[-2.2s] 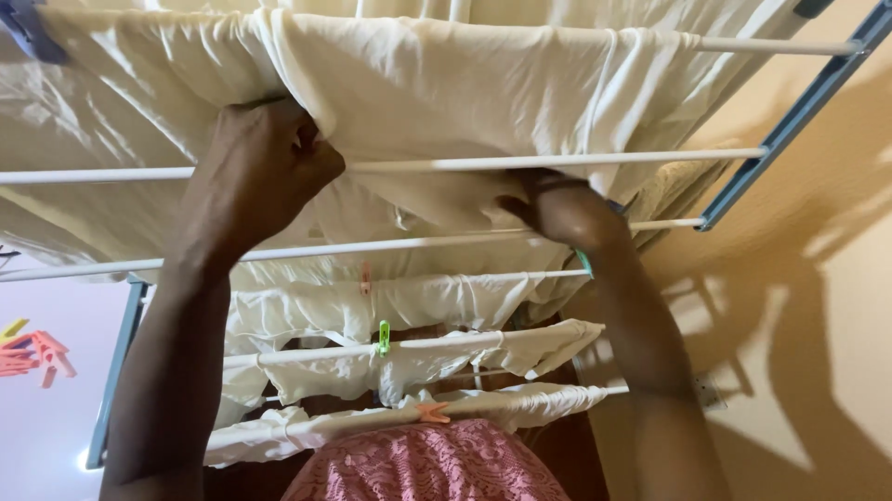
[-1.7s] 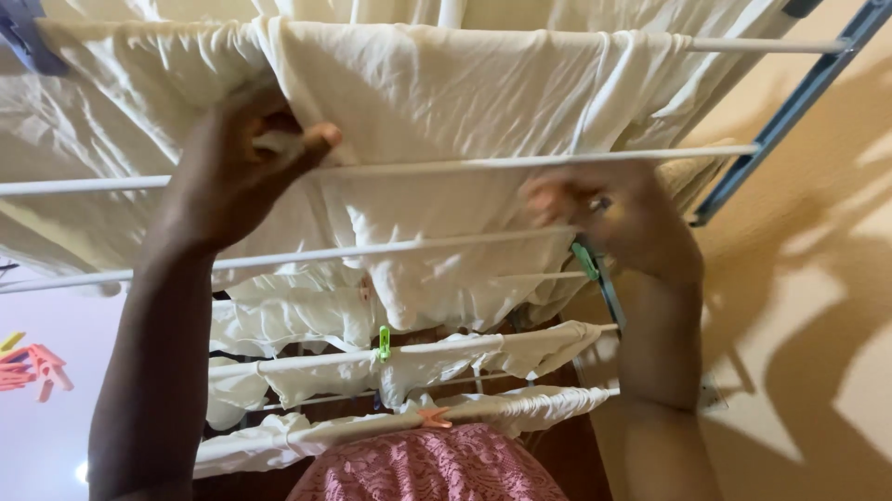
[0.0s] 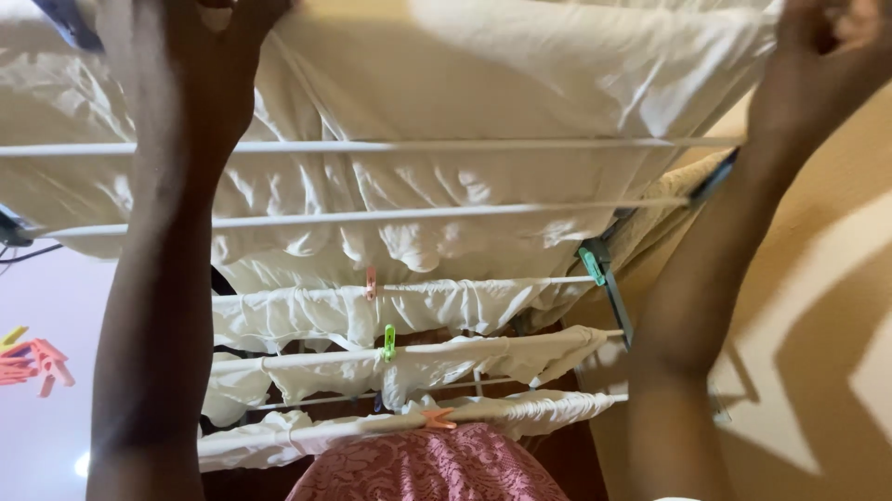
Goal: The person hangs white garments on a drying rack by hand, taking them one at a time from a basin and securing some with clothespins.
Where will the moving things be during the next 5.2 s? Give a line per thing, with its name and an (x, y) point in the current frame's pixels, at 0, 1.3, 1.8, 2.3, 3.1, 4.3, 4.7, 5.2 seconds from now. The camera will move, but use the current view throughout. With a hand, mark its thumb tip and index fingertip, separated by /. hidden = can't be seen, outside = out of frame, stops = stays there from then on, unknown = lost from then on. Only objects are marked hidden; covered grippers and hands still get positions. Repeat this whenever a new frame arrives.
large white garment: (509, 104) (587, 104) stops
blue clothespin: (70, 22) hidden hidden (445, 32) hidden hidden hidden hidden
left hand: (276, 19)/outside (185, 67)/(79, 6) (397, 60)/(390, 31) (399, 105)/(391, 28) outside outside outside outside

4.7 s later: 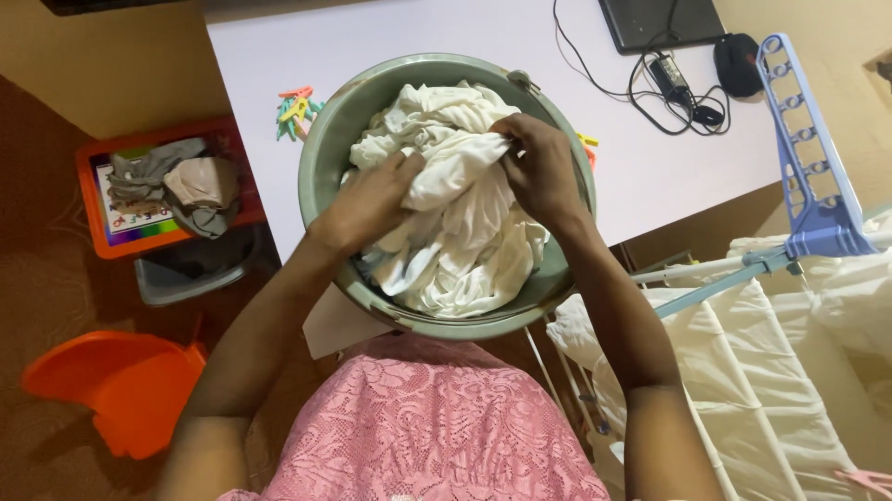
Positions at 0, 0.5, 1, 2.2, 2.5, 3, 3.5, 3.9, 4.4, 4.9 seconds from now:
small white garment: (449, 174) (450, 204) (478, 188) (594, 128) (637, 115) (620, 91) (860, 233) outside outside outside
left hand: (418, 215)/(419, 164) (388, 182)/(411, 149) (439, 215)/(472, 141) (520, 233)/(544, 112) (508, 197)/(516, 187) (592, 45)/(638, 16) (758, 245)/(873, 148) outside outside outside
right hand: (502, 150)/(495, 130) (424, 269)/(401, 254) (520, 143)/(516, 136) (597, 123)/(627, 95) (697, 101)/(699, 79) (631, 145)/(640, 110) (816, 270)/(864, 227) outside outside outside

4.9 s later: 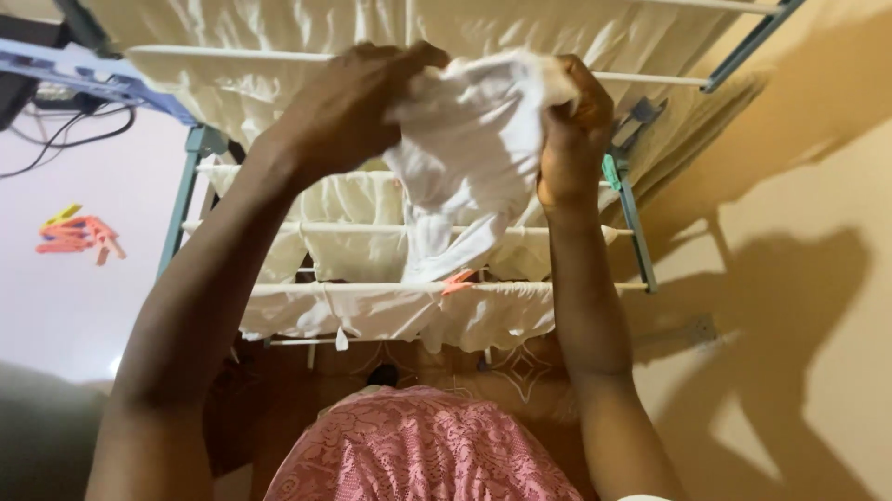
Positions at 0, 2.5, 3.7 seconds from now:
small white garment: (471, 153) outside outside
right hand: (543, 88)/(541, 67) outside outside

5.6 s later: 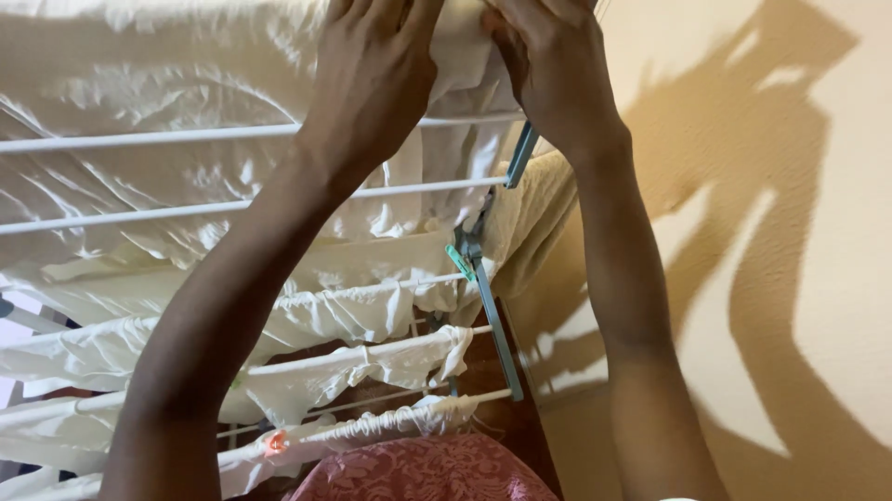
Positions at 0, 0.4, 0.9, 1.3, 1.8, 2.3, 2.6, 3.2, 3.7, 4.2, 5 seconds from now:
small white garment: (460, 90) (469, 115) (468, 109) (475, 118) (422, 146) stops
left hand: (396, 48)/outside (416, 49)/(413, 23) (434, 78)/(426, 26) (435, 84)/(441, 20) (234, 279)/(213, 240) outside outside outside outside outside unknown
right hand: (495, 19)/outside (509, 13)/outside (505, 61)/(509, 13) (534, 63)/(533, 25) (274, 245)/(265, 236) outside outside outside outside outside unknown

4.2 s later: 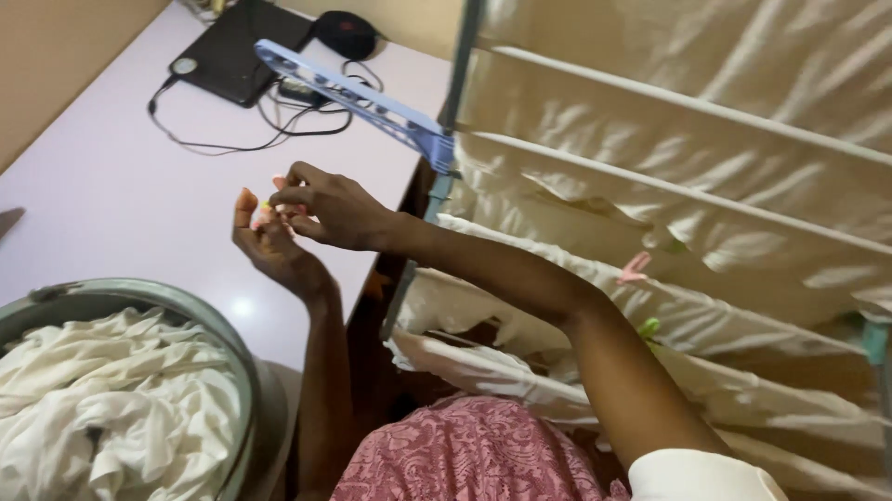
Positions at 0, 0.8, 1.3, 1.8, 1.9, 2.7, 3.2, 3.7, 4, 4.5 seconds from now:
crumpled white garment: hidden hidden hidden hidden hidden hidden (39, 372) (32, 357) outside outside

